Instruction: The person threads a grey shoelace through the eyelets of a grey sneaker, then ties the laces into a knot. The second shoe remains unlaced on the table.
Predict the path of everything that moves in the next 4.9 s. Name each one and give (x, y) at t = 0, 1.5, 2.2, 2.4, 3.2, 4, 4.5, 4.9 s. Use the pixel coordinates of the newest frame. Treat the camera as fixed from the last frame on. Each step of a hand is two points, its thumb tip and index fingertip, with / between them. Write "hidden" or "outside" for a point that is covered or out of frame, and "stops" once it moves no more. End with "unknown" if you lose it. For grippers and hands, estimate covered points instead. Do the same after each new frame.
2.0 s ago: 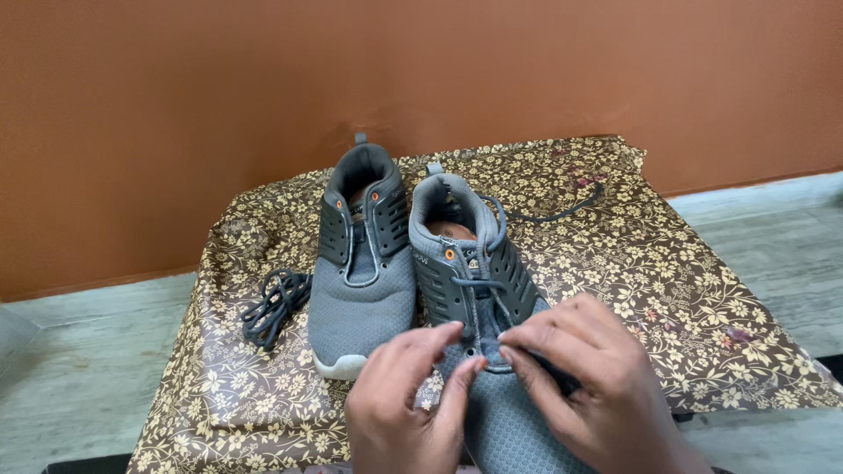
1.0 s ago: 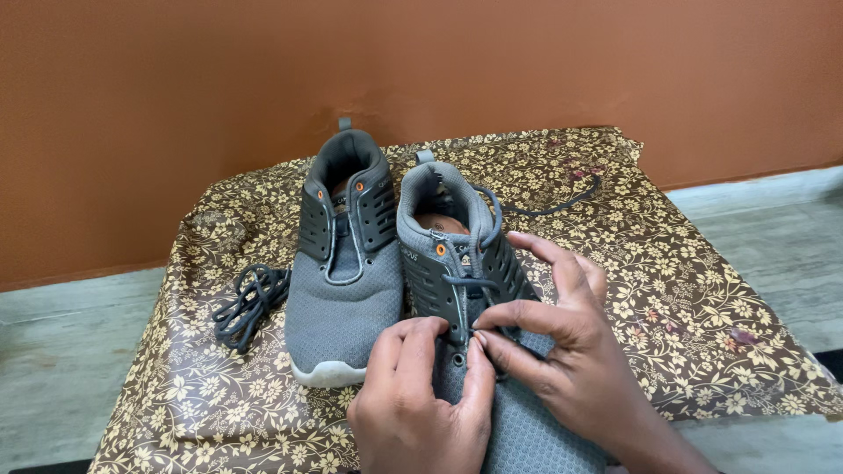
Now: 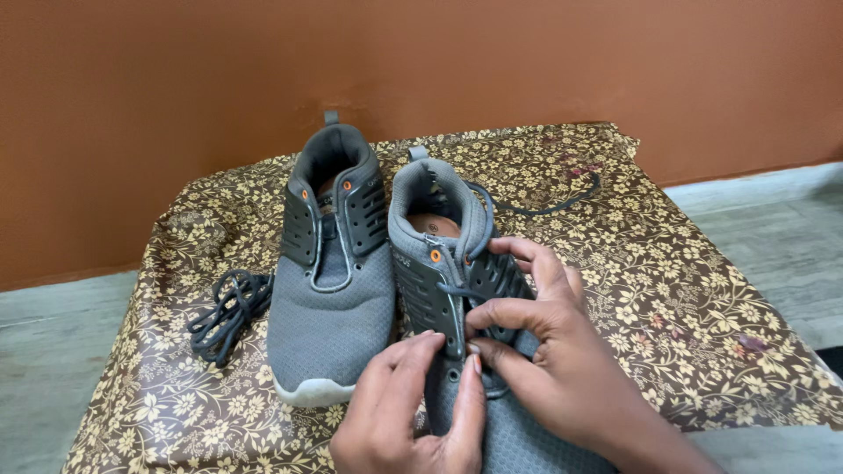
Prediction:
grey sneaker: (477, 316) (474, 309) (468, 308) (462, 309) (426, 317) (421, 309) (435, 315) (438, 313)
grey shoelace: (474, 295) (476, 309) (477, 309) (467, 315) (397, 315) (404, 313) (412, 314) (425, 312)
left hand: (468, 367)/(431, 336) (458, 381)/(441, 359) (476, 380)/(434, 353) (446, 382)/(420, 355) (401, 380)/(388, 346) (410, 379)/(390, 351) (428, 385)/(411, 354) (436, 392)/(408, 346)
right hand: (481, 352)/(474, 331) (499, 361)/(481, 346) (489, 360)/(489, 343) (481, 374)/(476, 350) (391, 375)/(396, 352) (405, 366)/(405, 351) (416, 375)/(419, 350) (434, 363)/(427, 350)

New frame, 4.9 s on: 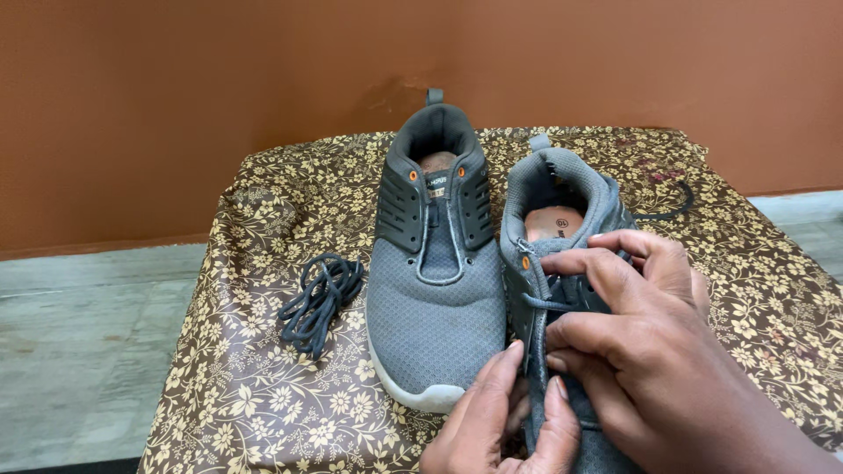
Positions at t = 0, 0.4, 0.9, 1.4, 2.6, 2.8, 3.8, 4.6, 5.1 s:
grey sneaker: (560, 309) (596, 315) (607, 319) (613, 328) (599, 339) (597, 345) (621, 358) (617, 355) (623, 369)
grey shoelace: (553, 307) (594, 312) (616, 317) (628, 324) (579, 373) (587, 378) (632, 407) (622, 390) (596, 356)
left hand: (554, 394)/(515, 344) (580, 398)/(544, 368) (605, 403)/(569, 373) (580, 397)/(597, 361) (511, 410)/(489, 384) (498, 406)/(488, 393) (576, 419)/(557, 379) (486, 340)/(502, 337) (517, 312)/(506, 304)
right hand: (565, 363)/(557, 348) (600, 374)/(592, 355) (618, 378)/(612, 356) (618, 387)/(616, 356) (619, 461)/(632, 317) (608, 470)/(642, 327) outside/(665, 340) outside/(728, 401) outside

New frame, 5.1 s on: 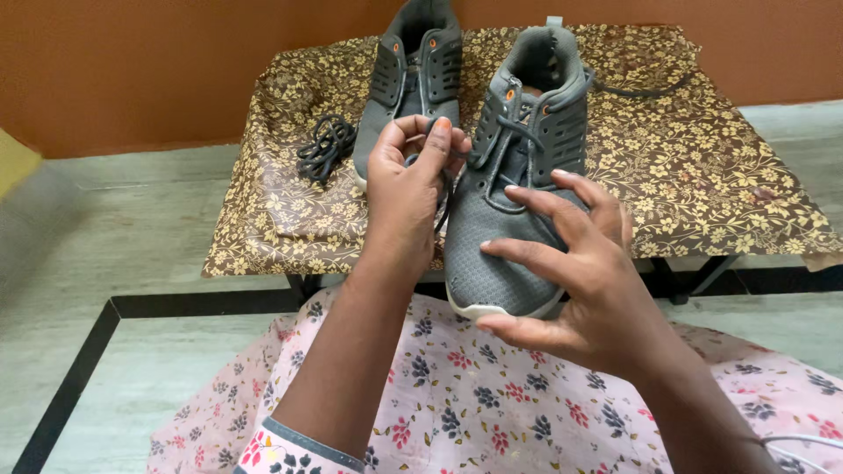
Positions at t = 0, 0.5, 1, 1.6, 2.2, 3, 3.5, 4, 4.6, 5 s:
grey sneaker: (520, 171) (527, 145) (527, 156) (525, 160) (527, 155) (526, 155) (524, 155) (526, 160) (520, 163) (524, 158)
grey shoelace: (498, 158) (503, 140) (488, 138) (474, 127) (467, 131) (466, 131) (482, 133) (505, 128) (483, 153) (525, 167)
left hand: (441, 122)/(439, 124) (441, 109)/(443, 115) (405, 54)/(400, 65) (412, 87)/(409, 98) outside/(317, 37) (409, 95)/(422, 114) (474, 140)/(464, 127) (499, 156)/(494, 130) (457, 200)/(450, 208) (587, 234)/(570, 217)
right hand: (483, 332)/(491, 258) (516, 286)/(510, 234) (497, 299)/(501, 239) (510, 290)/(514, 231) (511, 290)/(517, 232) (517, 288)/(521, 231) (522, 293)/(524, 232) (565, 232)/(556, 204) (561, 232)/(555, 205) (587, 225)/(565, 208)

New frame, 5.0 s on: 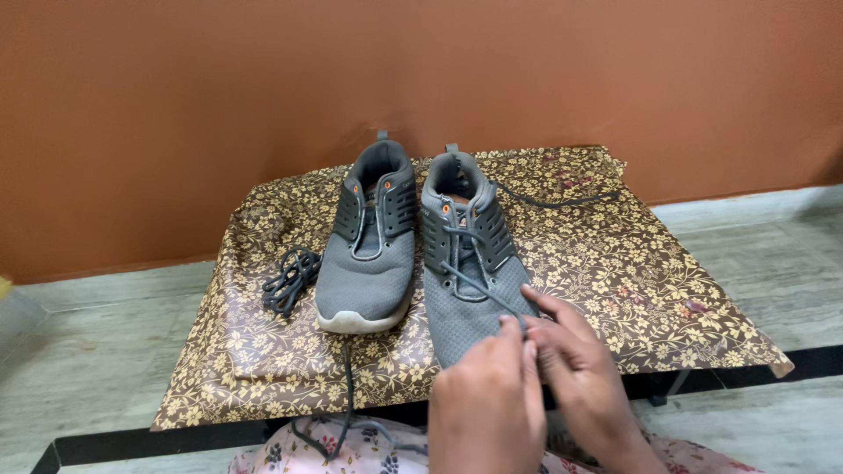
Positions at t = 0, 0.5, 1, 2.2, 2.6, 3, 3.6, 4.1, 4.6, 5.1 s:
grey shoelace: (474, 283) (500, 288) (506, 281) (488, 290) (508, 282) (493, 332) (487, 257) (473, 257) (478, 250) (477, 259)
left hand: (531, 350)/(517, 330) (578, 388)/(555, 369) (513, 363)/(500, 341) (597, 342)/(606, 309) (432, 289)/(449, 281) (436, 311)/(448, 297) (484, 273)/(491, 253) (480, 274)/(470, 270) (472, 271)/(468, 265) (470, 274)/(477, 266)
right hand: (534, 336)/(515, 318) (574, 319)/(552, 320) (609, 307)/(583, 305) (617, 353)/(608, 341) (685, 307)/(689, 297) (656, 302)/(663, 278) (485, 440)/(468, 413) (568, 341)/(548, 318) (540, 309)/(528, 295) (484, 286)/(504, 277)

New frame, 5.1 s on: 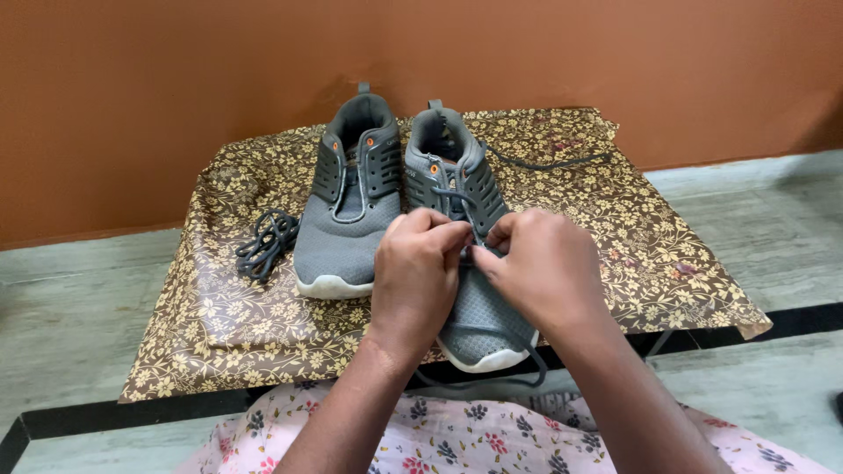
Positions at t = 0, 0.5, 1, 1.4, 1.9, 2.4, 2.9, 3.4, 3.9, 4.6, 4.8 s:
grey sneaker: (470, 237) (465, 234) (474, 237) (476, 238) (477, 239) (476, 240) (481, 239) (483, 239) stops
grey shoelace: (468, 221) (465, 212) (473, 214) (475, 218) (477, 223) (468, 203) (467, 202) (476, 214) (478, 209) (488, 210) (490, 208)
left hand: (460, 238)/(467, 229) (460, 241)/(478, 230) (476, 234)/(464, 197) (477, 240)/(469, 202) (474, 246)/(482, 195) (473, 240)/(483, 207) (466, 245)/(489, 193) (468, 240)/(456, 200) (472, 238)/(447, 215) (480, 236)/(467, 218) (485, 230)/(472, 213)
right hand: (475, 251)/(495, 242) (486, 237)/(492, 239) (498, 241)/(500, 243) (507, 257)/(503, 243) (508, 262)/(506, 245) (519, 279)/(516, 264) (520, 276)/(515, 263) (522, 275)/(517, 265) (522, 274)/(516, 264) (528, 266)/(528, 260) (527, 261)/(528, 256)

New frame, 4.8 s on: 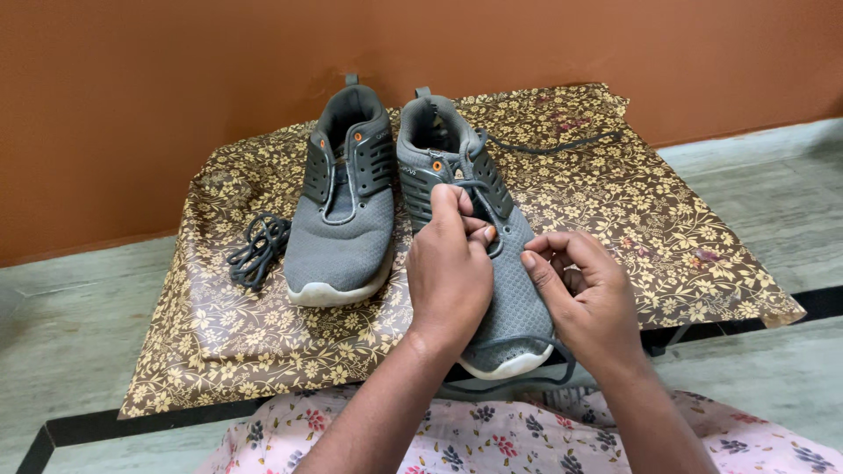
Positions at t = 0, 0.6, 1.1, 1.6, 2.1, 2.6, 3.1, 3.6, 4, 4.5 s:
grey sneaker: (479, 237) (480, 238) (477, 234) (482, 231) (480, 229) (524, 226) (502, 229) stops
grey shoelace: (482, 204) (480, 207) (483, 200) (495, 212) (515, 222) (535, 214) (513, 223) (528, 227) (523, 220) (528, 228)
left hand: (480, 227)/(465, 210) (482, 242)/(455, 210) (476, 227)/(466, 199) (488, 227)/(462, 165) (502, 265)/(484, 208) (486, 257)/(471, 224) (487, 241)/(459, 196) (495, 250)/(464, 200) stops
right hand: (527, 260)/(529, 253) (514, 270)/(528, 261) (511, 270)/(523, 253) (515, 234)/(515, 218) (590, 204)/(583, 213) (632, 193)/(639, 168) (546, 239)/(544, 230) (663, 198)/(665, 203) (543, 230)/(534, 200) (654, 186)/(662, 189)

